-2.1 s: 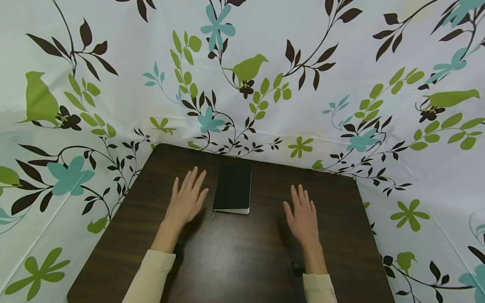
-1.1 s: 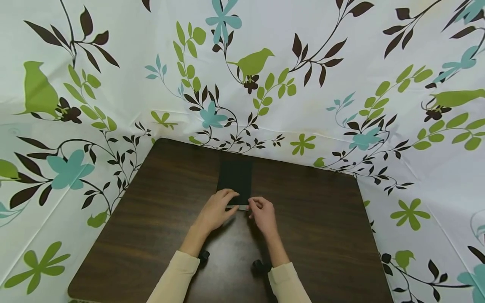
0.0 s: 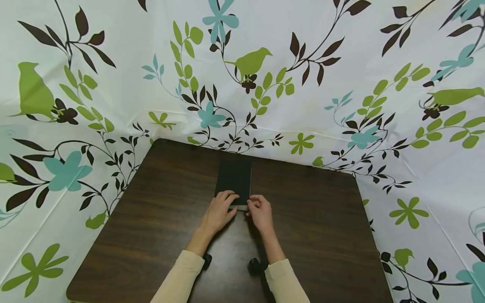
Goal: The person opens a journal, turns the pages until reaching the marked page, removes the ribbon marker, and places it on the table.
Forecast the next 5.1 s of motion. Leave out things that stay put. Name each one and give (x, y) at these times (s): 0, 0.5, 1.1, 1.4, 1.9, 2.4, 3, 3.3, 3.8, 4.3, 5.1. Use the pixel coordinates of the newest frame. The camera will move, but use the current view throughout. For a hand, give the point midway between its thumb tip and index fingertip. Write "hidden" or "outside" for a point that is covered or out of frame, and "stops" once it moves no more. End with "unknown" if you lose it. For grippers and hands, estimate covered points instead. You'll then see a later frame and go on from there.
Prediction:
black journal with white pages: (233, 183) (233, 184) (233, 183) (233, 183) (231, 181) (227, 180) (221, 181) stops
left hand: (236, 205) (236, 203) (229, 196) (219, 191) (208, 189) (202, 190) (183, 197) (184, 196) (184, 194) (186, 192) (193, 197)
right hand: (246, 201) (244, 199) (239, 194) (243, 195) (247, 196) (242, 201) (243, 203) (242, 202) (234, 192) (207, 195) (199, 203)

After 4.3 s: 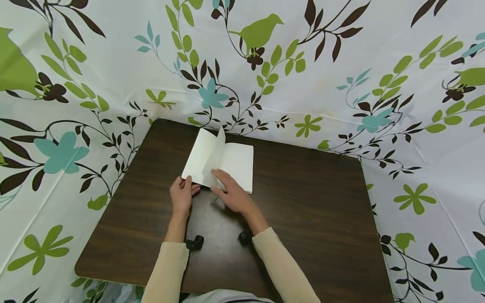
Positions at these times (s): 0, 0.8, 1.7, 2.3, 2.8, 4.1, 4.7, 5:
left hand: (187, 177) (195, 182) stops
right hand: (209, 180) (201, 189) (232, 184) (239, 177) (226, 174) (213, 175) (233, 168) (230, 171)

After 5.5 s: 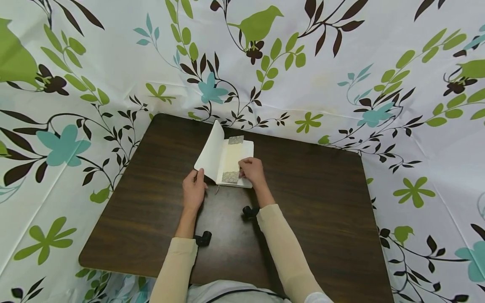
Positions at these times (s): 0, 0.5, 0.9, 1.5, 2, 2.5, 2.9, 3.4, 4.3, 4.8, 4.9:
cream bookmark with patterned ends: (233, 159) (259, 155) (277, 162) (281, 164) (283, 165) stops
right hand: (237, 163) (265, 160) (283, 165) (289, 169) (292, 168) (279, 159) (246, 162) (232, 176) (240, 176) (244, 162) (243, 161)

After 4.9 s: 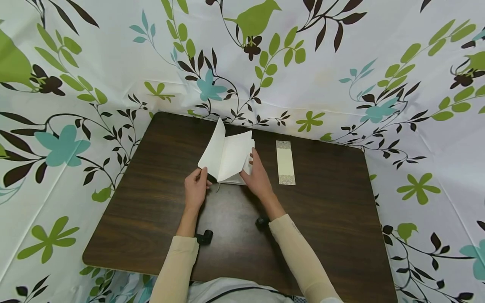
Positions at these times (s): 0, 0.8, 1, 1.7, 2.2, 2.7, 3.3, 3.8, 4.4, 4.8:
right hand: (243, 158) (213, 164) (210, 166) (208, 171) (215, 172) (232, 177) (233, 180) (244, 170) (246, 171) (237, 163)

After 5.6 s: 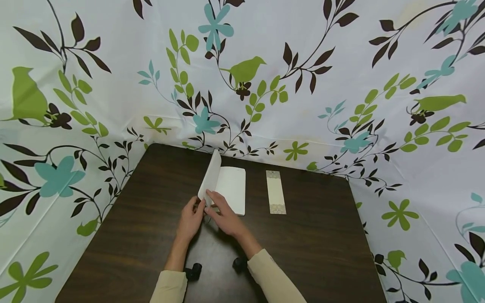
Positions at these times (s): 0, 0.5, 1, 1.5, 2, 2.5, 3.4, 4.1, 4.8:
right hand: (203, 202) (208, 200) (224, 204) (225, 208) (232, 202) (231, 191) (204, 208) (216, 203) (224, 207)

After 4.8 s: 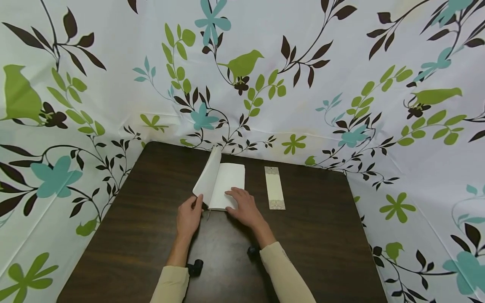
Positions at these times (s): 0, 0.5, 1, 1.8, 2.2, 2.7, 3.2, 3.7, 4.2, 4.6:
right hand: (223, 202) (225, 202) (225, 200) (223, 189) (209, 192) (204, 196) (213, 201) (221, 203) (228, 200) (233, 186)

